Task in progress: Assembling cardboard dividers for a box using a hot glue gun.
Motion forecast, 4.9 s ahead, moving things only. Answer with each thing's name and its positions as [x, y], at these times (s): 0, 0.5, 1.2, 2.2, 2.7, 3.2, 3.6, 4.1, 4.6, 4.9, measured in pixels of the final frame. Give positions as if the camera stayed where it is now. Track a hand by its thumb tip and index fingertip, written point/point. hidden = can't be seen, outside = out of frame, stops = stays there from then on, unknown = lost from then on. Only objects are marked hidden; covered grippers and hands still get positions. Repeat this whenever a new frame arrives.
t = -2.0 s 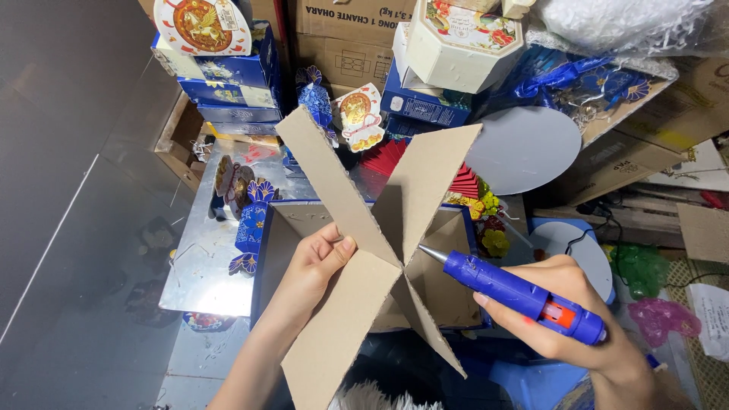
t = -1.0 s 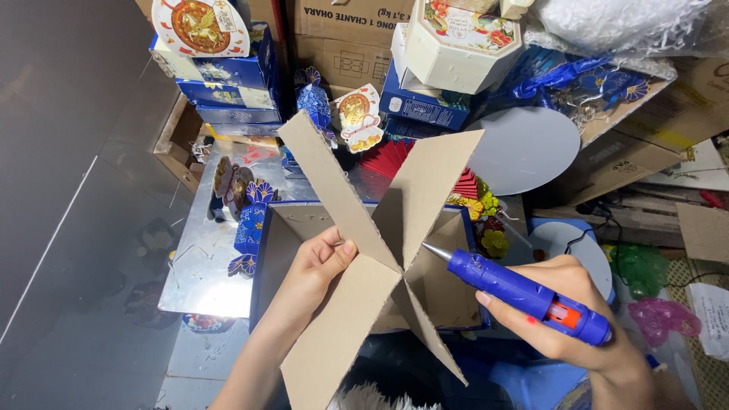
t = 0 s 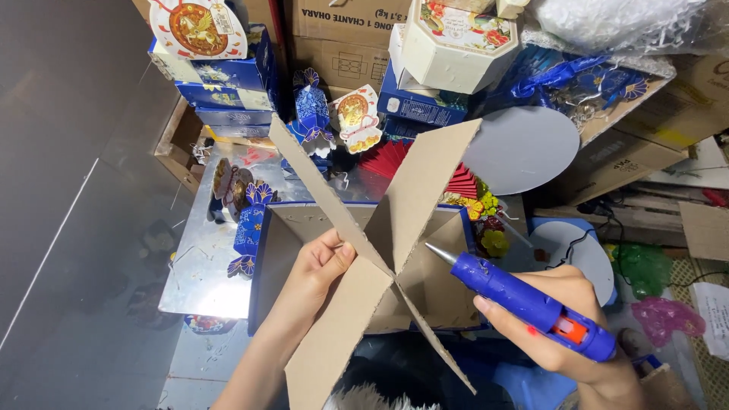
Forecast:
cross-shaped cardboard divider: [378, 266] [382, 270] [382, 272] [381, 272] [382, 276] [381, 282] [389, 282] [382, 285] [391, 287] [390, 287]
blue hot glue gun: [526, 303] [528, 305] [531, 302] [533, 296] [525, 303] [478, 310] [480, 313] [617, 228] [598, 240] [597, 240]
left hand: [354, 248]/[364, 248] [356, 250]/[367, 248] [357, 250]/[370, 247] [357, 252]/[370, 251] [360, 253]/[373, 250] [378, 279]/[376, 283] [382, 269]/[380, 277] [364, 257]/[376, 256] stops
right hand: [485, 306]/[514, 332] [485, 311]/[503, 332] [490, 307]/[520, 334] [492, 301]/[531, 332] [485, 305]/[477, 306] [466, 294]/[468, 281] [459, 305]/[458, 281] [562, 234]/[552, 234] [551, 246]/[552, 248] [551, 248]/[554, 255]

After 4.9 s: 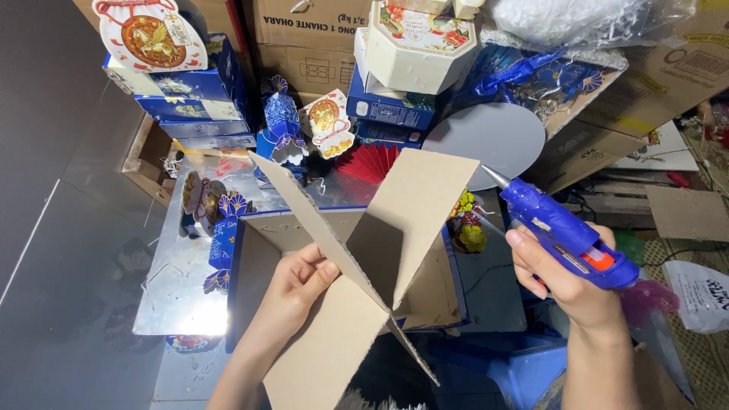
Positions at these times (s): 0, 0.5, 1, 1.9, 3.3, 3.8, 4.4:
blue hot glue gun: [558, 229] [558, 229] [559, 230] [561, 236] [560, 242] [553, 246] [547, 248]
right hand: [517, 240]/[519, 247] [516, 238]/[520, 247] [518, 243]/[524, 254] [519, 251]/[523, 255] [518, 255]/[541, 279] [513, 259]/[528, 274] [507, 263]/[527, 278]

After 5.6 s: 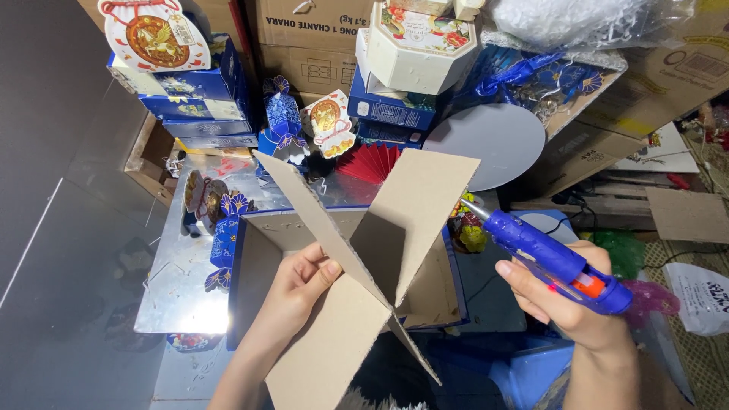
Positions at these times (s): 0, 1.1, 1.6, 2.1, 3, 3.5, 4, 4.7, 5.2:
blue hot glue gun: [549, 257] [546, 262] [542, 265] [540, 267] [539, 269] [541, 273] [537, 274] [536, 276] [532, 278]
right hand: [510, 272]/[533, 291] [506, 276]/[534, 302] [504, 277]/[536, 306] [503, 279]/[530, 307] [500, 281]/[530, 309] [501, 281]/[530, 316] [501, 286]/[530, 316] [498, 288]/[539, 319] [495, 291]/[534, 320]

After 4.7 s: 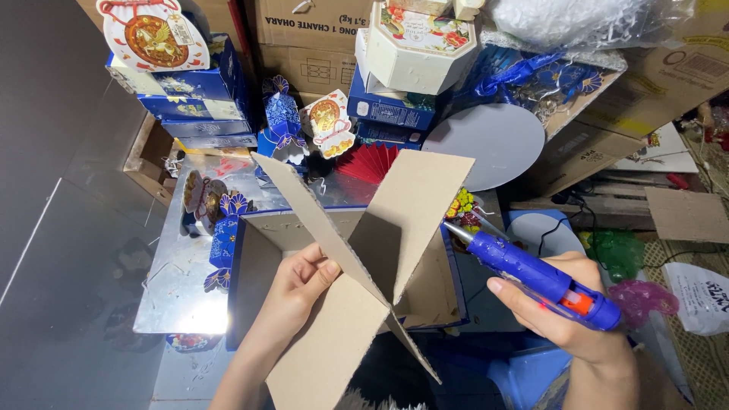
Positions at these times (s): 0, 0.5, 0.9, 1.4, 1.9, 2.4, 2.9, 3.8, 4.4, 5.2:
cross-shaped cardboard divider: [367, 286] [366, 284] [366, 284] [366, 284] [365, 285] [365, 283] [365, 283] [353, 281] [345, 287] [348, 287]
blue hot glue gun: [536, 276] [532, 277] [526, 279] [523, 282] [523, 285] [520, 287] [515, 288] [467, 338] [462, 304] [457, 315]
left hand: [339, 265]/[355, 256] [339, 263]/[354, 256] [339, 262]/[354, 256] [340, 262]/[353, 258] [339, 262]/[354, 257] [337, 262]/[352, 257] [335, 262]/[351, 257] [338, 261]/[347, 269] [339, 270]/[340, 274] [340, 270]/[343, 277]
right hand: [499, 287]/[540, 318] [496, 290]/[535, 319] [490, 292]/[530, 320] [488, 293]/[531, 320] [489, 295]/[530, 322] [484, 299]/[530, 325] [480, 301]/[524, 329] [438, 338]/[425, 321] [435, 303]/[428, 285] [425, 317]/[424, 302]

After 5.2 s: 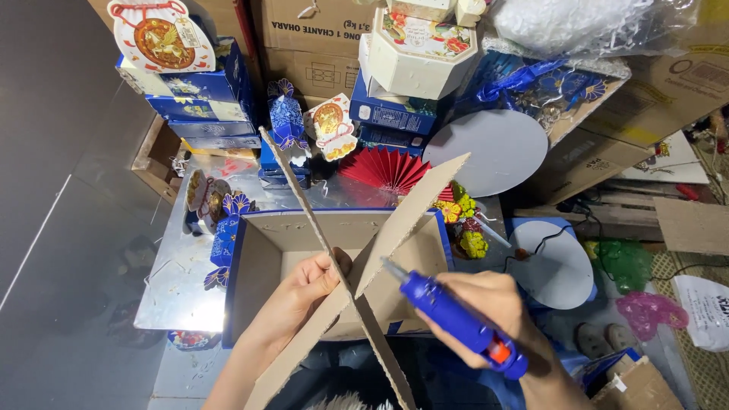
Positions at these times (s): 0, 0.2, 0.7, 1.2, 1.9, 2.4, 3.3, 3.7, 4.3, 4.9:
cross-shaped cardboard divider: [350, 289] [350, 291] [354, 293] [357, 293] [347, 281] [352, 281] [356, 303] [358, 310] [353, 258] [367, 278]
blue hot glue gun: [458, 320] [491, 289] [459, 318] [460, 326] [487, 255] [510, 309] [495, 328] [527, 287] [491, 239] [483, 255]
left hand: [342, 272]/[345, 279] [340, 274]/[341, 278] [345, 274]/[348, 280] [348, 272]/[350, 280] [328, 278]/[342, 290] [325, 261]/[338, 252] [328, 288]/[331, 273] [324, 278]/[334, 267] [342, 243]/[346, 257] [365, 264]/[362, 275]
right hand: [426, 321]/[425, 306] [450, 286]/[458, 289] [428, 323]/[424, 311] [430, 332]/[420, 301] [457, 244]/[468, 228] [472, 304]/[468, 294] [477, 343]/[479, 343] [491, 288]/[489, 284] [456, 231]/[458, 229] [451, 248]/[451, 250]

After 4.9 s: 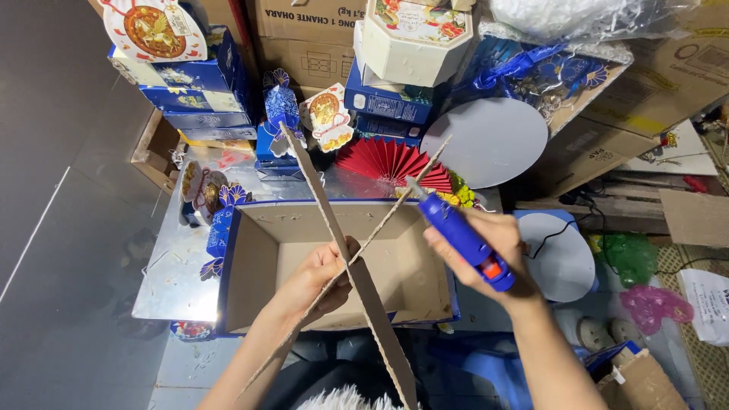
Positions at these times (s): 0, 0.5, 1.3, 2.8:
cross-shaped cardboard divider: [351, 264] [389, 280] [383, 286] [356, 317]
blue hot glue gun: [462, 237] [524, 230] [493, 280] [513, 285]
left hand: [349, 250]/[347, 262] [406, 305]/[404, 315] [360, 304]/[362, 310] [339, 305]/[353, 307]
right hand: [431, 231]/[432, 233] [502, 217]/[508, 217] [509, 246]/[515, 266] [476, 288]/[481, 303]

